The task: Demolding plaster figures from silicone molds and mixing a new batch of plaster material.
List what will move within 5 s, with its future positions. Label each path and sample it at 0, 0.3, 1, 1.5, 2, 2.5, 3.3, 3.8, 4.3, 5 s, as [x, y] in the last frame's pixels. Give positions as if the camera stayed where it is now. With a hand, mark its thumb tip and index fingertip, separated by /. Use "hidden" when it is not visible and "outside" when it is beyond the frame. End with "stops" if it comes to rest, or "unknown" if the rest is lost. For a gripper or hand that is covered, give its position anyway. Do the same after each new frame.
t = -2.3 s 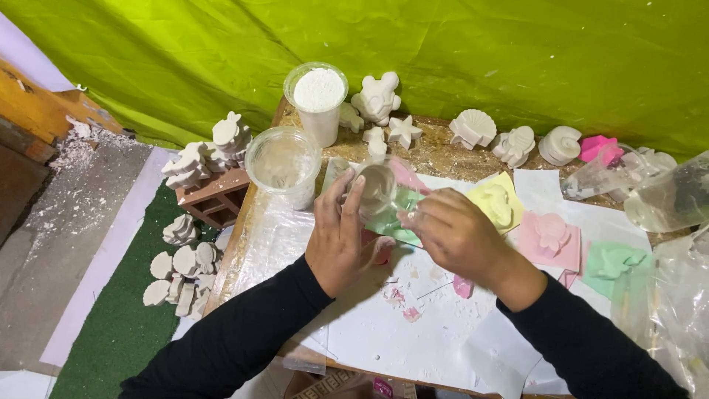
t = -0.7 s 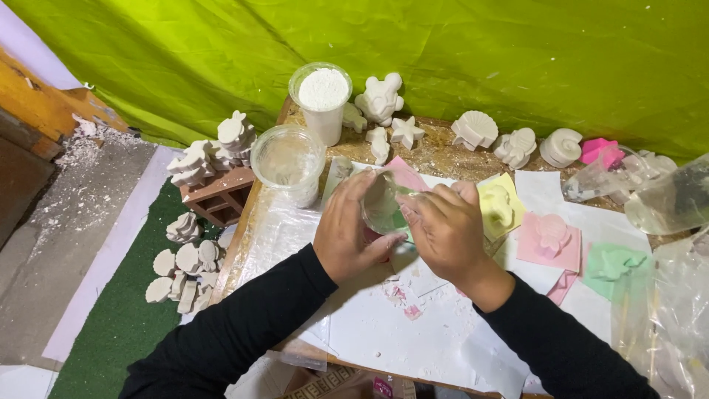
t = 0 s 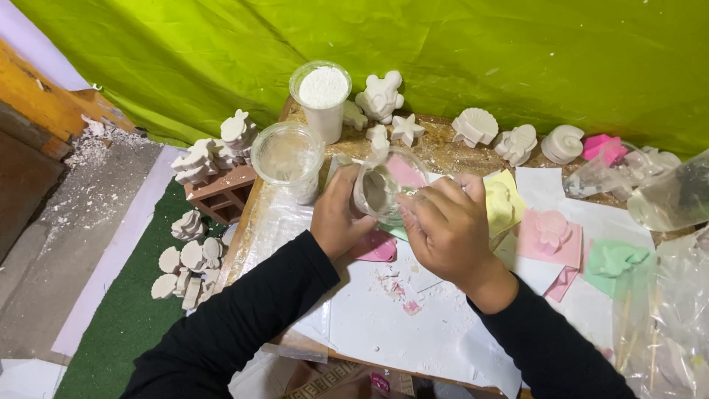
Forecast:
clear plastic mixing cup: [385, 186] [390, 186] [384, 191] [374, 171] [352, 154] stops
tall cloudy plastic cup with leftover plaster: [288, 160] [288, 160] [288, 160] [288, 160] [288, 160] [286, 161] [304, 173] [303, 191] [294, 183] [299, 182]
clear plastic spoon: hidden hidden hidden hidden hidden [377, 146] [354, 173] [340, 205] [317, 199] [339, 190]
left hand: [381, 214]/[366, 171] [396, 230]/[375, 176] [390, 219]/[369, 175] [397, 230]/[363, 161] [300, 226]/[262, 195] [312, 197]/[240, 119] [325, 207]/[271, 137] [332, 224]/[281, 165] [330, 218]/[296, 184] [337, 204]/[315, 168]
right hand: [400, 204]/[402, 203] [416, 196]/[408, 188] [398, 228]/[409, 192] [362, 192]/[375, 146] [341, 180]/[350, 146] [360, 154]/[366, 152] [386, 142]/[395, 137] [334, 226]/[334, 209] [337, 223]/[329, 221] [353, 189]/[343, 186]

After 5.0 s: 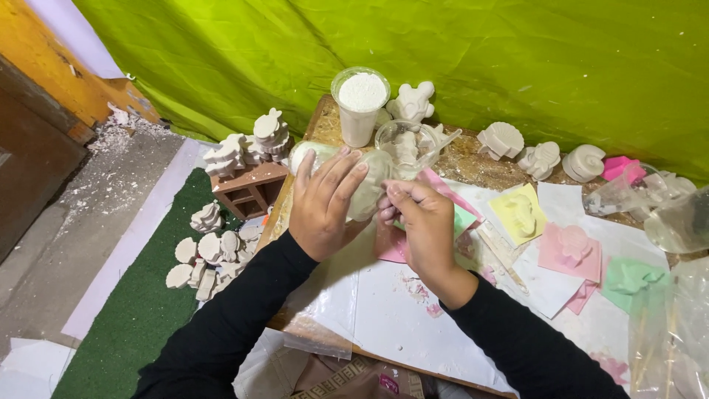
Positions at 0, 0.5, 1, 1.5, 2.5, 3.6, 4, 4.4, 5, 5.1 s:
tall cloudy plastic cup with leftover plaster: [343, 177] [336, 174] [335, 170] [341, 173] [353, 192] [346, 193] [342, 178] [338, 172] [337, 168] [333, 165]
clear plastic spoon: [379, 188] [370, 185] [426, 153] [431, 165] [369, 206] [377, 184] [380, 178] [443, 140] [420, 77] [403, 71]
left hand: [376, 202]/[366, 164] [361, 188]/[344, 151] [355, 188]/[320, 136] [359, 196]/[327, 142] [367, 223]/[349, 169] [371, 222]/[371, 176] [360, 203]/[327, 144] [362, 205]/[311, 136] [362, 208]/[310, 133] [357, 204]/[307, 131]
right hand: [393, 189]/[383, 185] [401, 185]/[393, 179] [496, 169]/[488, 159] [456, 193]/[452, 193] [368, 218]/[375, 218] [390, 198]/[381, 196] [440, 186]/[432, 177] [490, 171]/[481, 164] [465, 89]/[457, 88] [444, 74]/[438, 74]

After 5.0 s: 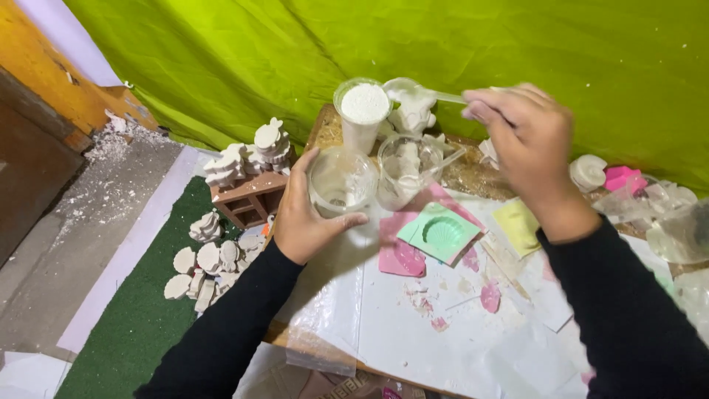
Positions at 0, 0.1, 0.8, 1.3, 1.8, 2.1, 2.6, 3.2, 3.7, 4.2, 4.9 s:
tall cloudy plastic cup with leftover plaster: [341, 183] [337, 178] [328, 172] [326, 174] [323, 173] [327, 176] [329, 175] [324, 166] [323, 166] [322, 169] [327, 174]
clear plastic spoon: [427, 94] [409, 86] [389, 90] [391, 89] [424, 102] [444, 141] [457, 129] [389, 83] [393, 90] [391, 85] [450, 141]
left hand: [367, 223]/[314, 148] [362, 219]/[311, 146] [348, 205]/[308, 143] [352, 205]/[307, 139] [324, 189]/[300, 141] [320, 188]/[300, 143] [322, 189]/[305, 144] [327, 188]/[306, 140] [322, 187]/[303, 139] stops
right hand: [472, 106]/[464, 105] [451, 91]/[445, 90] [428, 76]/[421, 76] [440, 77]/[436, 75] [482, 99]/[476, 93] [507, 138]/[502, 128] [516, 134]/[509, 126] [426, 88]/[418, 86] [430, 77]/[423, 76] [444, 75]/[437, 73] [512, 137]/[505, 131]

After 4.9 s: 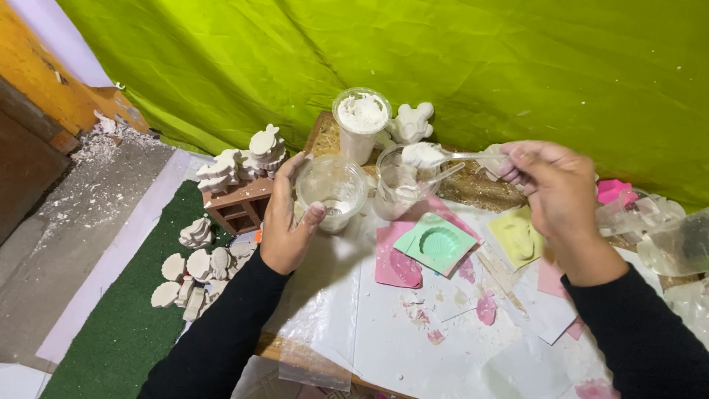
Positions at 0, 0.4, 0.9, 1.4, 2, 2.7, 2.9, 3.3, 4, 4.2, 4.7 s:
clear plastic mixing cup: [404, 183] [404, 183] [404, 183] [404, 183] [404, 183] [404, 183] [404, 183] [404, 183] [409, 195] [418, 198] [474, 293]
clear plastic spoon: [452, 156] [453, 168] [399, 99] [398, 106] [432, 110] [448, 113] [396, 105] [417, 106] stops
green silicone shell mold: [436, 244] [436, 244] [436, 244] [436, 244] [436, 244] [436, 244] [436, 244] [436, 244] [436, 244] [435, 245] [448, 225]
left hand: [319, 205]/[302, 156] [324, 201]/[301, 152] [320, 201]/[299, 152] [319, 203]/[299, 153] [316, 205]/[300, 154] [323, 212]/[297, 152] [328, 221]/[298, 154] [430, 250]/[410, 153] [417, 205]/[419, 160] [423, 209]/[432, 161] [469, 304]/[507, 246]
right hand: [512, 154]/[506, 147] [498, 174]/[484, 171] [444, 101]/[434, 95] [431, 93]/[423, 90] [490, 113]/[483, 104] [503, 122]/[494, 113] [423, 98]/[415, 95] [512, 98]/[508, 71] [528, 331]/[515, 312] [474, 271]/[466, 246] [456, 217]/[457, 201]

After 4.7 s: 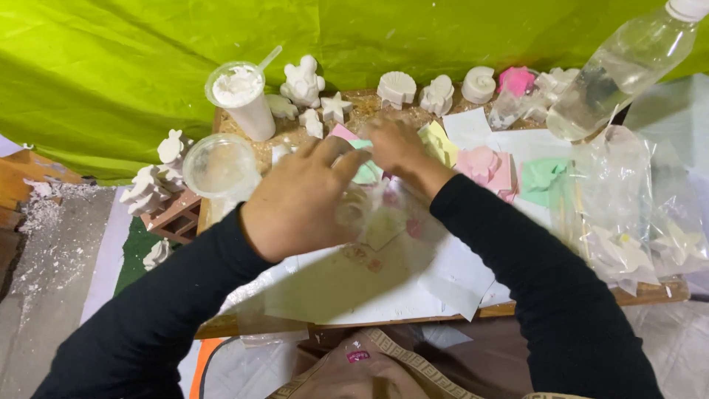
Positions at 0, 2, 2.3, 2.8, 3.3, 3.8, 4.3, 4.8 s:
clear plastic mixing cup: [360, 208] [391, 210] stops
clear plastic water bottle: [618, 73] outside [619, 342] outside [529, 344] [556, 281] [501, 215] [483, 209]
white bottle cap: [689, 8] outside [661, 291] outside [548, 319] [372, 271] [357, 256] [356, 250]
right hand: [359, 151]/[359, 137] outside [650, 280]/[696, 178] outside/[535, 300] [505, 360]/[553, 268] [538, 304]/[550, 209] [514, 256]/[491, 178] [505, 241]/[466, 176]

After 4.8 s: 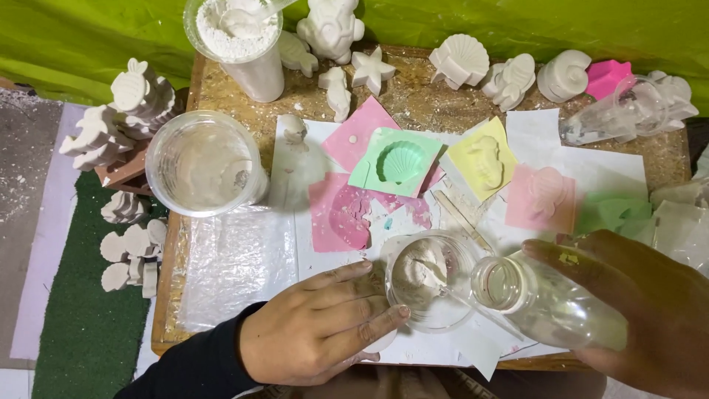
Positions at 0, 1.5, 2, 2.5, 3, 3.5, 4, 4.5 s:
clear plastic water bottle: [551, 304] [543, 307] [541, 308] [573, 302] outside outside outside outside
white bottle cap: [379, 339] [375, 345] [374, 347] [379, 342] outside outside outside outside
left hand: [376, 337]/[402, 311] [372, 344]/[401, 317] [371, 345]/[401, 317] [385, 358]/[404, 312] outside outside outside outside
right hand: [553, 327]/[537, 250] [549, 342]/[527, 255] [552, 343]/[528, 256] [548, 340]/[602, 243] outside/[576, 385] outside outside outside

